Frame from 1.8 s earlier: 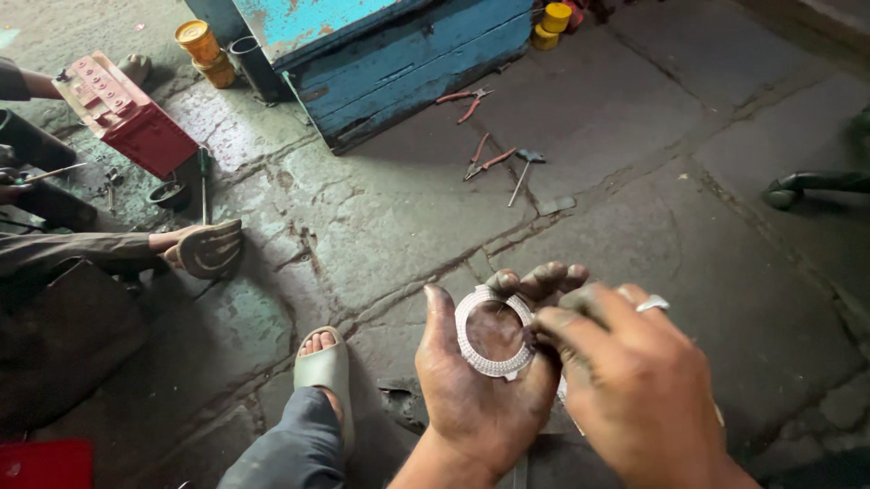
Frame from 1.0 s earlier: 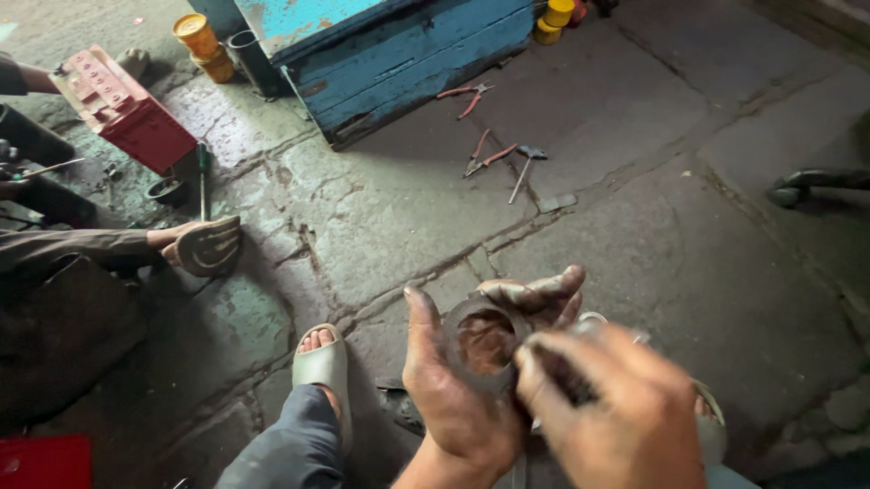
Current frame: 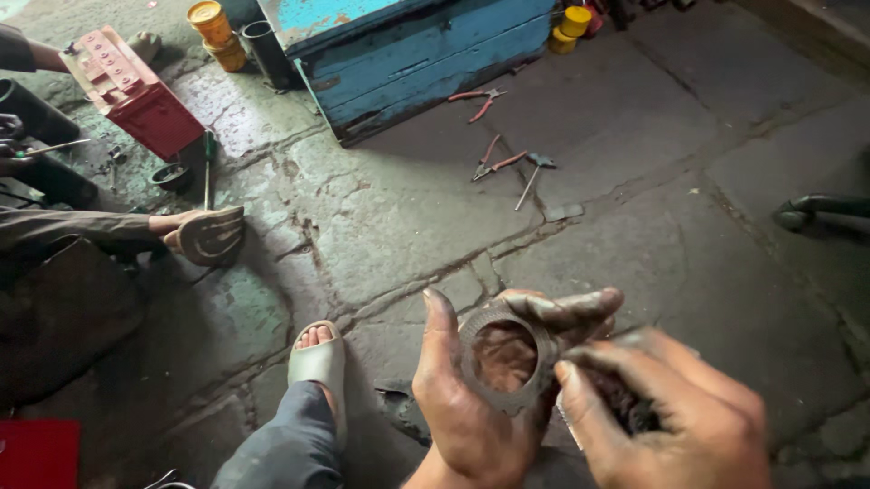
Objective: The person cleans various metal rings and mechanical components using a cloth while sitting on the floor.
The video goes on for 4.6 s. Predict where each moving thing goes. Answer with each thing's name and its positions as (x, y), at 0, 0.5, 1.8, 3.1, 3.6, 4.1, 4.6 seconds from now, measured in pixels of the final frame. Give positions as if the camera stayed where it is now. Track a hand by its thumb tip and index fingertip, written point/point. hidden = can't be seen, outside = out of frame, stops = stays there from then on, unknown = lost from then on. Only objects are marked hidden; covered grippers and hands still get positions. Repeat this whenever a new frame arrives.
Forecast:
stack of metal clutch rings: (504, 356) (514, 356) (521, 375) (516, 355) (503, 358) (466, 360) (488, 344)
dark greasy rag: (623, 399) (610, 401) (603, 382) (625, 419) (552, 426) (502, 398) (513, 386)
left hand: (421, 296)/(541, 310) (436, 283)/(564, 263) (449, 283)/(548, 335) (423, 282)/(547, 269) (408, 295)/(517, 286) (366, 295)/(484, 291) (404, 277)/(520, 295)
right hand: (569, 377)/(585, 352) (576, 369)/(580, 363) (559, 350)/(570, 338) (575, 410)/(580, 370) (534, 422)/(524, 395) (476, 422)/(465, 383) (484, 378)/(483, 346)

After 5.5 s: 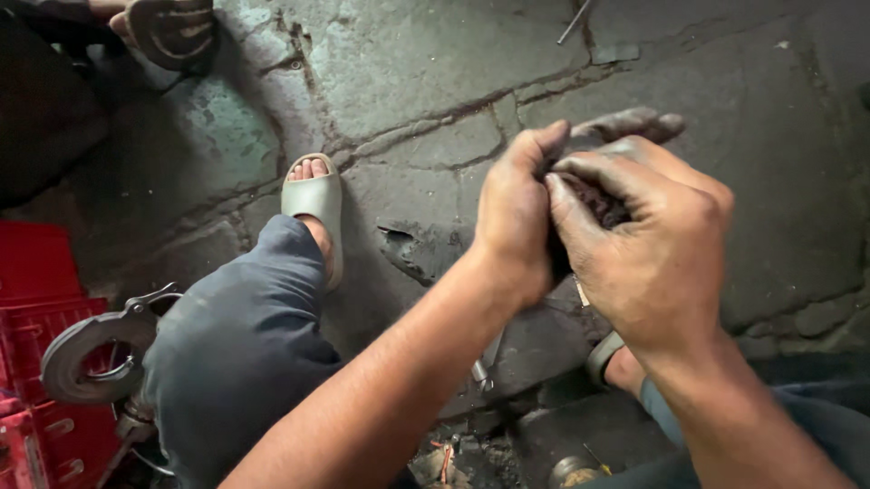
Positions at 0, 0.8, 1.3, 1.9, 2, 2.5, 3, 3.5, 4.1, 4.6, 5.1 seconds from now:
stack of metal clutch rings: (560, 183) (560, 178) (558, 233) (544, 239) (551, 238) (558, 237) (567, 225) (576, 213) (587, 204) (581, 186) (596, 197)
dark greasy rag: (595, 206) (582, 219) (592, 223) (567, 240) (586, 227) (598, 221) (607, 185) (651, 237) (716, 250) (723, 217) (632, 210)
left hand: (557, 129)/(634, 125) (537, 153)/(614, 131) (559, 182)/(590, 197) (538, 192)/(572, 210) (546, 194)/(575, 206) (554, 191)/(590, 204) (553, 140)/(607, 165) (532, 154)/(593, 183) (528, 131)/(624, 149) (512, 141)/(583, 140) (574, 152)/(595, 165)
right hand: (560, 187)/(568, 157) (550, 201)/(552, 173) (573, 205)/(580, 188) (549, 224)/(554, 204) (566, 209)/(573, 196) (574, 200)/(583, 187) (576, 162)/(585, 148) (620, 217)/(634, 200) (772, 179)/(775, 164) (811, 169)/(767, 153) (625, 178)/(624, 173)

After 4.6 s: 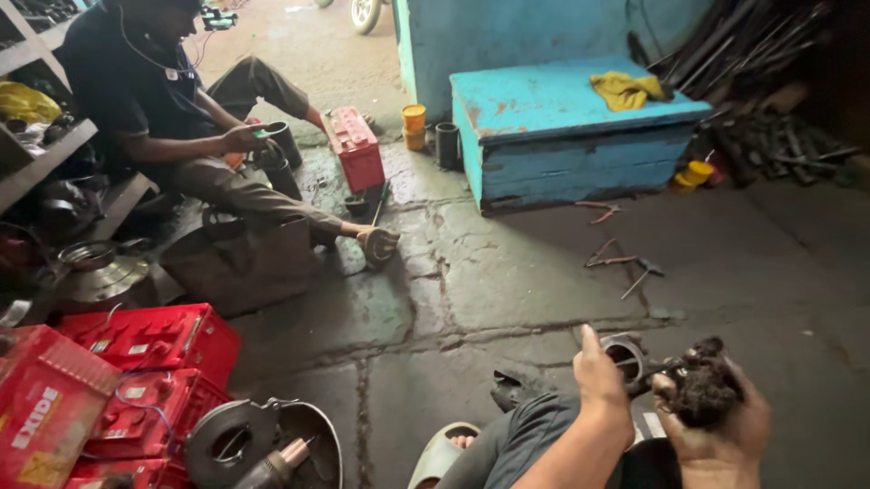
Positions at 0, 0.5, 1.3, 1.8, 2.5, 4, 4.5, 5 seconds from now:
stack of metal clutch rings: (621, 361) (631, 380) hidden hidden (618, 374) (624, 374) hidden hidden
dark greasy rag: (703, 386) (655, 390) (638, 412) (641, 401) stops
left hand: (582, 331)/(620, 338) (615, 350)/(629, 361) (612, 358)/(627, 357) (619, 354)/(643, 355) (610, 351)/(630, 350) (618, 357)/(632, 351) (618, 356)/(635, 356) (613, 355)/(628, 357)
right hand: (735, 361)/(712, 352) (647, 367)/(646, 367) (630, 378)/(627, 372) (633, 370)/(634, 359) (623, 380)/(623, 373) (631, 377)/(633, 369) (631, 370)/(634, 369) (638, 387)/(634, 372)

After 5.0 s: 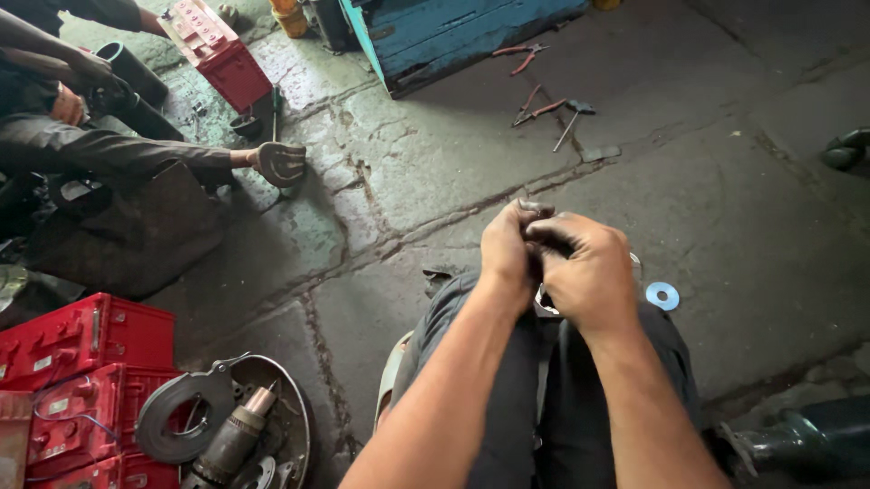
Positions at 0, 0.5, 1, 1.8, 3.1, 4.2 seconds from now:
dark greasy rag: (548, 251) (557, 245) (567, 248) (591, 247) (553, 242) (577, 240)
left hand: (527, 210)/(542, 208) (535, 216)/(552, 216) (529, 217)/(541, 216) (495, 202)/(515, 192) (468, 196)/(522, 207) (496, 187)/(526, 182)
right hand: (546, 241)/(539, 225) (541, 232)/(542, 219) (556, 224)/(550, 220) (595, 203)/(594, 200) (535, 222)/(536, 204) (568, 208)/(569, 198)

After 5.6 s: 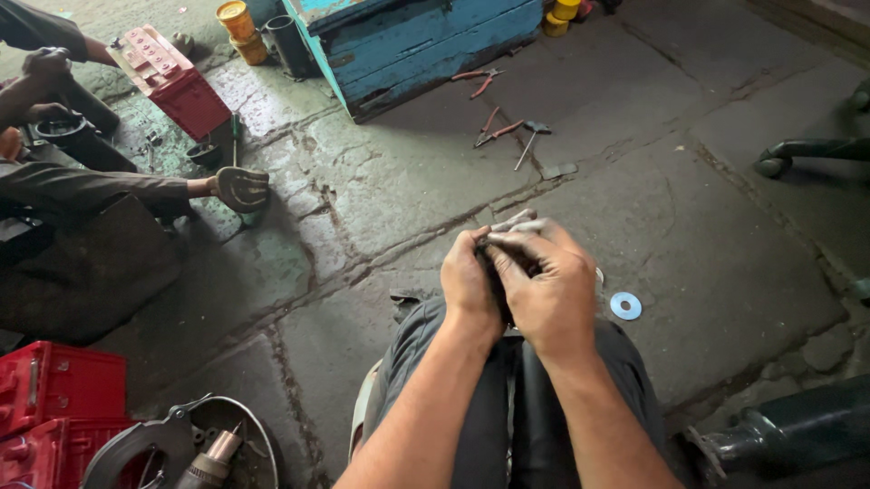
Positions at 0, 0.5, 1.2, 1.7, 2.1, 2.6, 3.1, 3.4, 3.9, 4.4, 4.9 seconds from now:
stack of metal clutch rings: (487, 255) (499, 256) (518, 258) (500, 259) (509, 254) (506, 256) (497, 254) (502, 255) (512, 257) (511, 257) (489, 252)
dark greasy rag: (517, 272) (520, 271) (538, 266) (517, 275) (521, 281) (527, 273) (519, 277) (529, 269) (528, 281) (539, 267) (509, 286)
left hand: (480, 229)/(522, 213) (491, 231)/(547, 218) (502, 237)/(528, 233) (480, 233)/(529, 229) (486, 237)/(527, 232) (484, 231)/(526, 230) (477, 229)/(527, 222) (486, 234)/(536, 229) (492, 245)/(526, 224) (498, 242)/(508, 247) (465, 222)/(516, 218)
right hand: (496, 247)/(498, 230) (493, 253)/(500, 243) (538, 232)/(541, 240) (486, 263)/(490, 256) (527, 238)/(526, 248) (500, 254)/(503, 258) (487, 265)/(490, 250) (500, 253)/(506, 246) (534, 240)/(530, 257) (520, 238)/(522, 238) (500, 282)/(484, 262)

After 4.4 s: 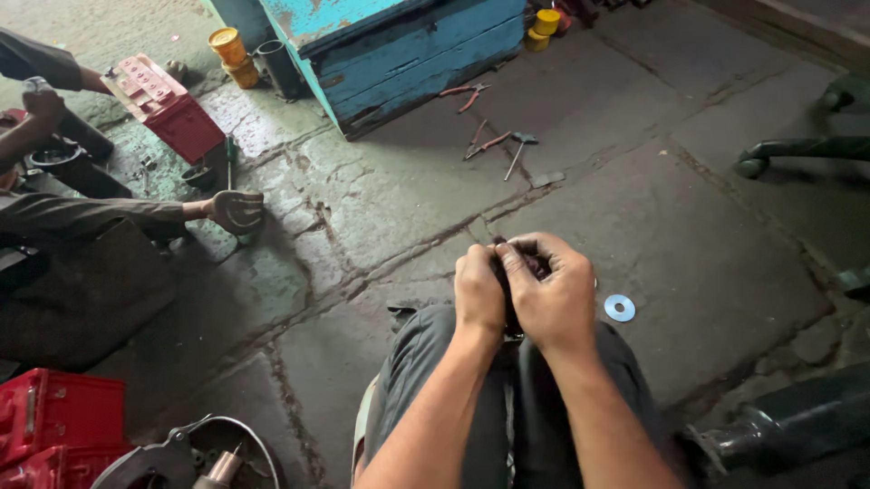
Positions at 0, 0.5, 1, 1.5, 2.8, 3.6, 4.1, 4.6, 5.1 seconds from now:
stack of metal clutch rings: (499, 265) (477, 261) (486, 272) (492, 269) (496, 262) (497, 269) (495, 269) (486, 265) (469, 262)
dark greasy rag: (525, 273) (496, 293) (506, 280) (522, 275) (527, 269) (525, 264) (523, 261) (520, 263) (507, 274)
left hand: (486, 250)/(496, 256) (453, 233)/(501, 227) (434, 225)/(518, 237) (435, 236)/(515, 237) (436, 241)/(510, 231) (438, 240)/(510, 240) (439, 236)/(508, 238) (416, 240)/(499, 232) (407, 236)/(477, 221)
right hand: (505, 246)/(507, 246) (487, 289)/(471, 270) (494, 269)/(485, 249) (504, 257)/(511, 245) (510, 242)/(516, 235) (511, 246)/(513, 236) (499, 257)/(505, 247) (515, 254)/(519, 243) (495, 271)/(501, 262)

